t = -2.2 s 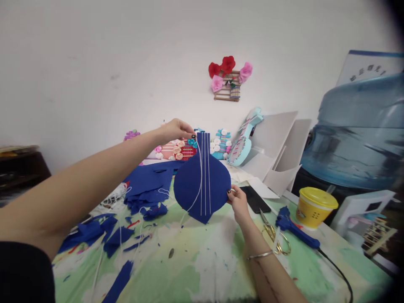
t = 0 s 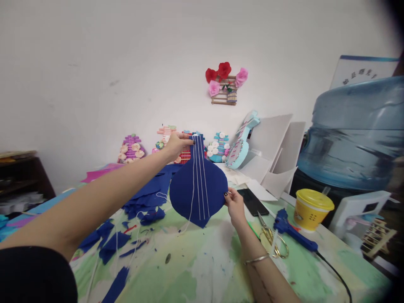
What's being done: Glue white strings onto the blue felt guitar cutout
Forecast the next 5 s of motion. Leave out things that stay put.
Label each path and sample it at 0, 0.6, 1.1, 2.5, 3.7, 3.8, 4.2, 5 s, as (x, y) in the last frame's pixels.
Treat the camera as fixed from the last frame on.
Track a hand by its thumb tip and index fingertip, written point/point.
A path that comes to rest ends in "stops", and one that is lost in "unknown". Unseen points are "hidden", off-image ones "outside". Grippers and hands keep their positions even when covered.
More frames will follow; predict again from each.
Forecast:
blue felt guitar cutout: (199, 186) (198, 186) (197, 180) (196, 170) (197, 176) (197, 176) (192, 174) (190, 210)
piece of white string: (193, 187) (192, 186) hidden (193, 171) (191, 176) (191, 176) (185, 176) (192, 210)
right hand: (223, 192)/(223, 191) (222, 192)/(222, 191) (215, 194)/(219, 193) (201, 209)/(198, 195) (197, 215)/(190, 217) (197, 214)/(191, 217) (209, 207)/(207, 205) (212, 187)/(211, 171)

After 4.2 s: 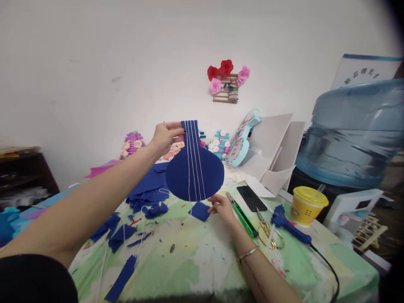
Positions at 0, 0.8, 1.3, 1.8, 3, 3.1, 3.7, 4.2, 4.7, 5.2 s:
blue felt guitar cutout: (195, 171) (196, 202) (194, 198) (190, 200) (186, 199) (187, 199) (181, 194) (188, 192) (197, 196) (201, 197)
piece of white string: (189, 173) (198, 202) (197, 198) (194, 199) (193, 198) (194, 197) (183, 190) (185, 189) (197, 196) (200, 198)
blue hot glue gun: (287, 225) (287, 225) (287, 225) (287, 225) (287, 225) (287, 225) (287, 225) (287, 225) (283, 222) (281, 216)
left hand: (187, 132)/(187, 127) (205, 184)/(206, 174) (203, 177)/(202, 169) (202, 175)/(202, 168) (201, 173)/(201, 167) (202, 174)/(201, 167) (185, 159)/(183, 152) (186, 162)/(185, 153) (199, 174)/(196, 165) (206, 181)/(205, 169)
right hand: (211, 202)/(209, 200) (216, 182)/(215, 167) (210, 171)/(209, 162) (210, 170)/(210, 171) (206, 169)/(204, 169) (206, 168)/(204, 169) (202, 179)/(199, 174) (233, 202)/(230, 199) (295, 236)/(288, 226) (286, 226)/(283, 220)

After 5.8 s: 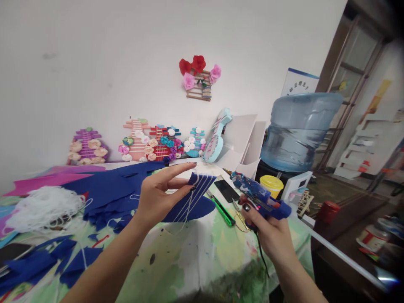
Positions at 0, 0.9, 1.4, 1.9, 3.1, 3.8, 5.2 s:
blue felt guitar cutout: (191, 205) (194, 205) (194, 206) (193, 205) (198, 202) (200, 201) (194, 202)
piece of white string: (188, 205) (191, 209) (191, 210) (190, 210) (188, 221) (188, 226) (190, 229)
blue hot glue gun: (260, 196) (247, 210) (249, 211) (249, 212) (271, 211) (261, 214) (242, 200)
left hand: (192, 184)/(193, 165) (195, 187)/(196, 161) (196, 188)/(196, 162) (194, 188)/(195, 161) (194, 193)/(204, 168) (196, 198)/(206, 191) (203, 200)/(210, 192)
right hand: (247, 206)/(244, 199) (233, 220)/(234, 219) (235, 219)/(238, 227) (234, 225)/(236, 207) (243, 214)/(241, 218) (228, 213)/(235, 208) (214, 195)/(216, 194)

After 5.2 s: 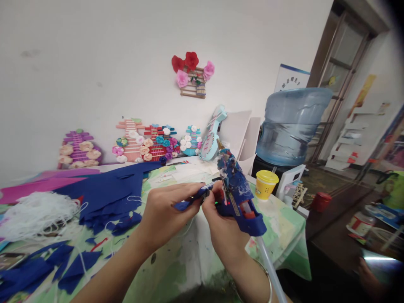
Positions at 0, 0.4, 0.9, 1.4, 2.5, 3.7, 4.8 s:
blue felt guitar cutout: (193, 199) (193, 199) (183, 195) (168, 203) (169, 211) stops
piece of white string: (189, 226) (189, 226) (184, 212) (182, 227) (186, 241) stops
blue hot glue gun: (239, 194) (241, 195) (253, 206) (217, 234) (209, 247) (213, 249) (221, 246)
left hand: (201, 197)/(208, 189) (200, 199)/(208, 191) (188, 188)/(197, 184) (177, 228)/(185, 224) (182, 243)/(187, 241) (182, 243)/(185, 239) (182, 241)/(187, 235)
right hand: (212, 192)/(214, 190) (215, 192)/(217, 192) (222, 202)/(224, 201) (209, 246)/(213, 249) (205, 258)/(205, 252) (207, 262)/(210, 256) (214, 258)/(218, 260)

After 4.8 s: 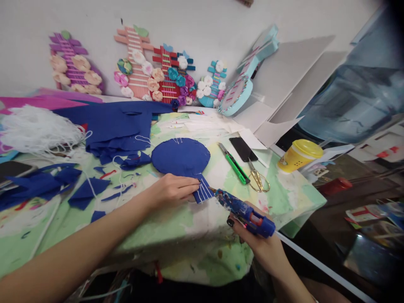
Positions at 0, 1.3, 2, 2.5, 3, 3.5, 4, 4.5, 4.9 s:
blue felt guitar cutout: (182, 159) (181, 156) (179, 135) (181, 135) (177, 134) stops
piece of white string: (199, 194) (198, 187) (185, 183) (183, 189) stops
blue hot glue gun: (245, 214) (271, 169) (276, 174) stops
left hand: (195, 194)/(200, 189) (193, 188)/(198, 183) (181, 164)/(191, 158) (187, 168)/(190, 169) (185, 167)/(187, 170) stops
right hand: (231, 221)/(234, 222) (266, 173)/(263, 170) (200, 157)/(199, 161) (196, 161)/(196, 164) (195, 162)/(194, 165) stops

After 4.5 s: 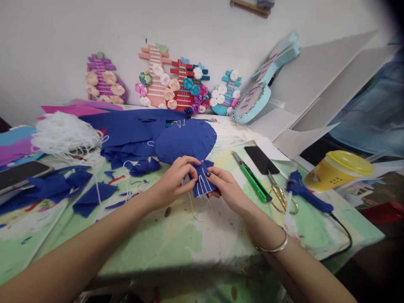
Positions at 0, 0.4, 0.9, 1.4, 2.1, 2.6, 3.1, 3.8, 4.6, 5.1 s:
blue felt guitar cutout: (186, 143) (186, 143) (187, 143) (189, 140) (194, 139) (200, 155) (201, 159) stops
piece of white string: (191, 204) (191, 203) (190, 202) (191, 200) (191, 195) (193, 191) (192, 185) (196, 194) stops
blue hot glue gun: (306, 192) (306, 192) (306, 192) (306, 192) (306, 192) (306, 192) (306, 192) (306, 192) (298, 186) (299, 175)
left hand: (195, 178)/(194, 180) (195, 179)/(194, 181) (188, 171)/(194, 173) (185, 178)/(206, 178) (184, 170)/(199, 162) (197, 175)/(185, 173) (187, 176)/(184, 176) (187, 181)/(186, 180) stops
right hand: (205, 173)/(203, 178) (204, 173)/(203, 178) (205, 172)/(203, 177) (210, 170)/(206, 173) (208, 170)/(205, 175) (196, 188)/(194, 189) (191, 193)/(193, 196) (246, 190)/(240, 190) (306, 197)/(301, 195) (289, 186)/(296, 197)

